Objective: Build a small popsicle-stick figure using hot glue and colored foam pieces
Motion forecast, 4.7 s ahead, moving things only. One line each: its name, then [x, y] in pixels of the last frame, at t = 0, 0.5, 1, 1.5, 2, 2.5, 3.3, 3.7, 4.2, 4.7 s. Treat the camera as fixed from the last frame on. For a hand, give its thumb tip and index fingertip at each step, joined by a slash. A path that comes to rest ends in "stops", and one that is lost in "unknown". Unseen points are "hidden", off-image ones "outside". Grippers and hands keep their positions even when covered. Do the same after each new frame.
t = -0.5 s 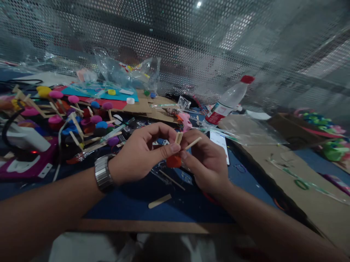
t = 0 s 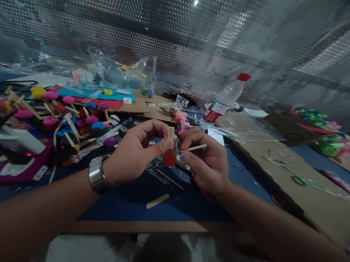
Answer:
left hand: [182, 144]/[170, 140] [181, 140]/[169, 137] [180, 137]/[167, 136] [183, 145]/[170, 141] [185, 150]/[171, 144] [185, 146]/[173, 144] [185, 145]/[170, 142] [188, 146]/[173, 143] [186, 146]/[171, 140] [180, 137]/[167, 136]
right hand: [180, 151]/[183, 153] [180, 150]/[184, 148] [180, 151]/[175, 151] [176, 151]/[176, 152] [176, 152]/[179, 156] [176, 154]/[178, 157] [177, 155]/[179, 154] [177, 156]/[178, 159] [181, 165]/[179, 166] [186, 170]/[186, 171]

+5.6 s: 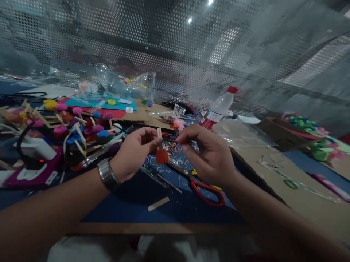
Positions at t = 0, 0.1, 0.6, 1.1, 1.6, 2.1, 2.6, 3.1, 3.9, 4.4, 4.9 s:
popsicle-stick figure with orange cap: [161, 148] [162, 148] [162, 149] [162, 149] [164, 152] [162, 151] [161, 150] [164, 150] [167, 154] stops
pink hot glue gun: [179, 124] [179, 124] [179, 124] [179, 124] [178, 125] [196, 116] [236, 109] [217, 139] [212, 143] stops
left hand: [173, 141]/[160, 137] [172, 140]/[160, 137] [171, 140]/[161, 139] [169, 142]/[161, 140] [170, 145]/[163, 145] [170, 143]/[162, 141] [170, 141]/[161, 137] [171, 141]/[165, 138] [171, 143]/[167, 139] [172, 145]/[168, 141] [173, 145]/[168, 143]
right hand: [184, 147]/[179, 145] [185, 146]/[180, 143] [210, 136]/[210, 131] [229, 121]/[234, 118] [175, 129]/[183, 136] [191, 120]/[198, 124] [210, 127]/[210, 119] [194, 149]/[193, 141] [192, 150]/[189, 146] [195, 152]/[187, 147] [194, 151]/[186, 148]

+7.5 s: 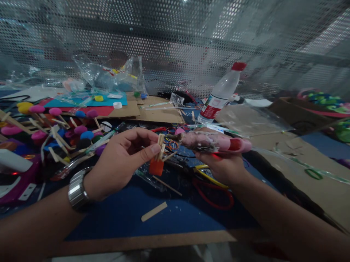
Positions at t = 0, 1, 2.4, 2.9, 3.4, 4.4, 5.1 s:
pink hot glue gun: [212, 143] [213, 145] [209, 148] [208, 148] [207, 151] [208, 151] [206, 153]
left hand: [165, 146]/[158, 144] [165, 145]/[158, 142] [164, 145]/[157, 140] [163, 144]/[157, 138] stops
right hand: [195, 148]/[185, 148] [195, 150]/[185, 151] [194, 151]/[180, 153] [191, 153]/[182, 154] [188, 153]/[174, 156] [189, 153]/[172, 157] [188, 159]/[184, 163]

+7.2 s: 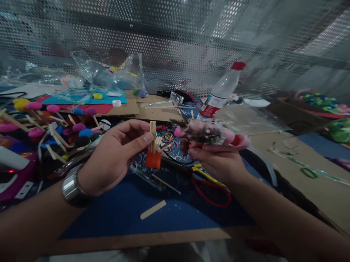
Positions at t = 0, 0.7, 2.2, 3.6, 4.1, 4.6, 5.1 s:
popsicle-stick figure with orange cap: [154, 148] [159, 152] [166, 168] [166, 171] stops
left hand: [163, 136]/[151, 131] [170, 140]/[156, 137] [174, 156]/[166, 153] [175, 161]/[169, 157] stops
right hand: [186, 148]/[187, 147] [184, 148]/[184, 130] [179, 151]/[186, 145] [177, 154]/[181, 151] [175, 157]/[181, 151] stops

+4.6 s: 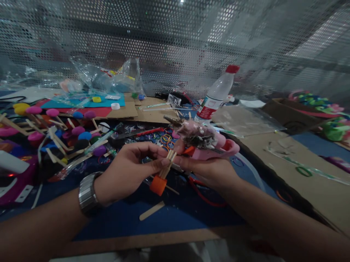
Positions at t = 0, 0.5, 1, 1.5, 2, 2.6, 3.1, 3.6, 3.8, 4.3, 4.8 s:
popsicle-stick figure with orange cap: [163, 174] [164, 173] [165, 175] [165, 175] [166, 174] [166, 166] [168, 167] [169, 166] [169, 163] [161, 157] [154, 143]
pink hot glue gun: [206, 140] [206, 141] [207, 141] [207, 141] [205, 140] [199, 142] [199, 142] [199, 140] [200, 139] [200, 130] [197, 126]
left hand: [173, 162]/[167, 160] [173, 162]/[167, 160] [174, 166]/[167, 161] [176, 167]/[166, 161] [173, 167]/[164, 161] [177, 155]/[166, 150] [175, 164]/[167, 154] [175, 165]/[166, 155] [175, 164]/[164, 153] [163, 153]/[158, 152] [154, 139]/[149, 137]
right hand: [171, 159]/[179, 151] [171, 159]/[180, 151] [172, 159]/[180, 149] [171, 161]/[180, 152] [171, 157]/[178, 150] [168, 162]/[174, 152] [168, 163]/[169, 146] unknown

